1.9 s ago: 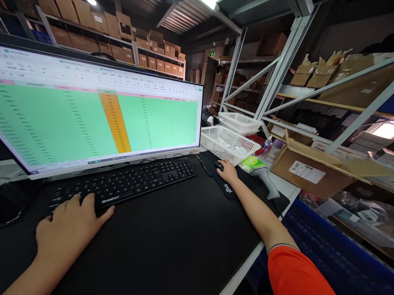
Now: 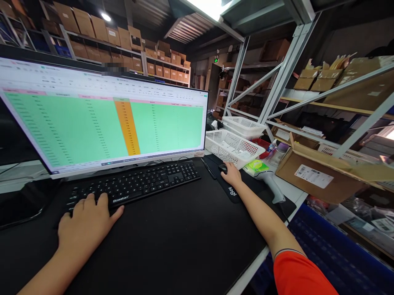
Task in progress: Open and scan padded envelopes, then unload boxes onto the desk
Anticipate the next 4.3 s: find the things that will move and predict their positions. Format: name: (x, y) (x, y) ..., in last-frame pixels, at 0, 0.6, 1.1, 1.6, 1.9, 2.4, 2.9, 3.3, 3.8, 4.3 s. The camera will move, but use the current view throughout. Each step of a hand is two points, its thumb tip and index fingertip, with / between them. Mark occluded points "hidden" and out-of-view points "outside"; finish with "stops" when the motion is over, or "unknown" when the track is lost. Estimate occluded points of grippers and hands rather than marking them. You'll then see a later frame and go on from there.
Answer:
right hand: (223, 172)/(223, 163) (221, 171)/(221, 166) (222, 172)/(221, 167) (223, 173)/(222, 168) (223, 173)/(222, 168) (223, 173)/(222, 168) (222, 171)/(221, 166) (222, 171)/(221, 167) (223, 171)/(223, 165) (190, 185)/(188, 177)

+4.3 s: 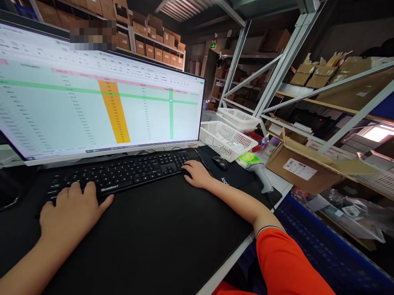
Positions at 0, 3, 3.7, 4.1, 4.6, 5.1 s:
left hand: (108, 194)/(89, 189) (108, 193)/(90, 189) (109, 194)/(91, 188) (108, 194)/(90, 186) (102, 199)/(70, 184) (103, 199)/(87, 190)
right hand: (182, 176)/(181, 167) (216, 165)/(213, 158) stops

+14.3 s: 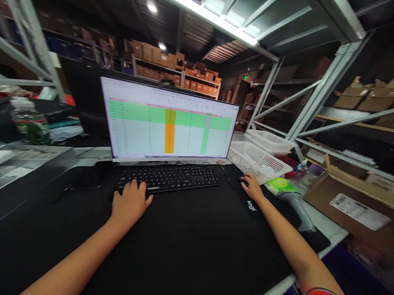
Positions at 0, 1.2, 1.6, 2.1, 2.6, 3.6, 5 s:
left hand: (149, 194)/(142, 189) (150, 193)/(143, 190) (151, 192)/(142, 188) (149, 195)/(140, 183) (150, 193)/(137, 179) (151, 194)/(145, 180) (151, 190)/(145, 183)

